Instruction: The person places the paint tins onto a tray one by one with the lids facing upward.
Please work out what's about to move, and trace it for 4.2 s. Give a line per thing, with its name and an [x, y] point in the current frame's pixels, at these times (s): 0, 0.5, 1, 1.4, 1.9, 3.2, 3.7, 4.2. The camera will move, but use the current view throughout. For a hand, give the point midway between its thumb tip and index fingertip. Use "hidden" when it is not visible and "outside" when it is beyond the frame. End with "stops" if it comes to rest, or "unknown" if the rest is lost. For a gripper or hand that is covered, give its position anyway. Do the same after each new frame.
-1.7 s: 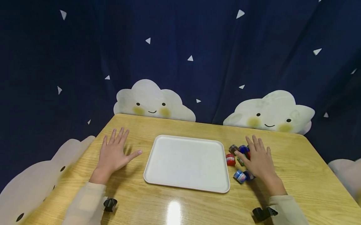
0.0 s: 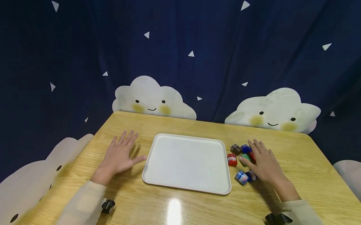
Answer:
left hand: [142, 145] [145, 149] [147, 153] [148, 156] [150, 160] unknown
right hand: [245, 148] [243, 151] [240, 155] [239, 159] [240, 168] [236, 178] stops

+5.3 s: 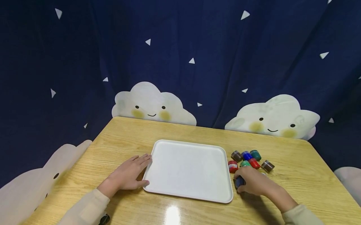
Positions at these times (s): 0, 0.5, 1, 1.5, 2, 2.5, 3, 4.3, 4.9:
light blue paint tin: [240, 182] [239, 180] [236, 177] [231, 174] [224, 171] [216, 168] [208, 166] [185, 160] [178, 157]
right hand: [237, 187] [236, 184] [232, 178] [229, 176] [221, 172] [214, 169] [207, 167] [184, 160] [176, 156]

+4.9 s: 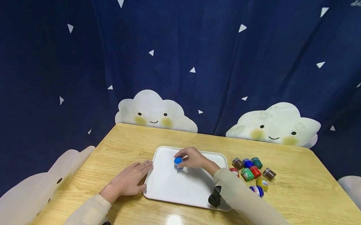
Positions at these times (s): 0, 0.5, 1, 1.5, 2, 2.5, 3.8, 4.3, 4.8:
light blue paint tin: [179, 162] [172, 161] stops
right hand: [177, 162] [171, 161] [170, 162] [172, 162] [184, 162] [198, 161] [232, 166] [235, 170] [234, 173]

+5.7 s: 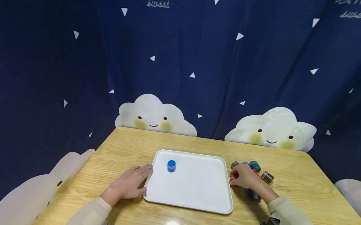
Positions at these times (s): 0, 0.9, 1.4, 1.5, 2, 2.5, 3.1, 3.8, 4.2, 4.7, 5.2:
red paint tin: [232, 179] [223, 176] [211, 172] [209, 171] [198, 170] [188, 170] [183, 168] stops
right hand: [232, 179] [221, 175] [210, 172] [208, 171] [198, 169] [188, 169] [183, 167] [181, 167] [191, 168] [214, 168] [236, 172]

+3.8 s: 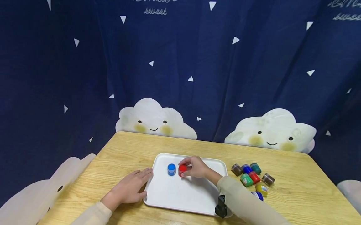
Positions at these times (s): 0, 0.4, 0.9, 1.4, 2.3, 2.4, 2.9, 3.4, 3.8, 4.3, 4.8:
light green paint tin: [246, 180] [246, 180] [246, 180] [246, 180] [245, 180] [244, 179] [238, 181] [237, 183] [236, 182] [229, 178] [216, 172]
right hand: [181, 170] [191, 171] [214, 171] [236, 174] [243, 178] [242, 178] [238, 179] [234, 182] [234, 183] [228, 178] [216, 172]

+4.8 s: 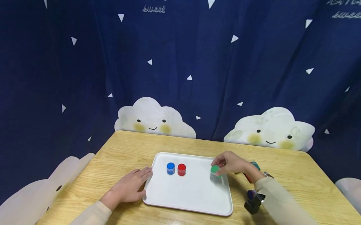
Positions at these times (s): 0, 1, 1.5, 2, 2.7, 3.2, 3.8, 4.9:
light green paint tin: [215, 171] [196, 168] [192, 170] stops
dark blue paint tin: [252, 194] [252, 194] [252, 194] [252, 194] [252, 194] [252, 194] [254, 195] [246, 186]
right hand: [215, 171] [196, 167] [192, 169] [192, 170] [207, 170] [228, 177] [252, 189] [249, 188]

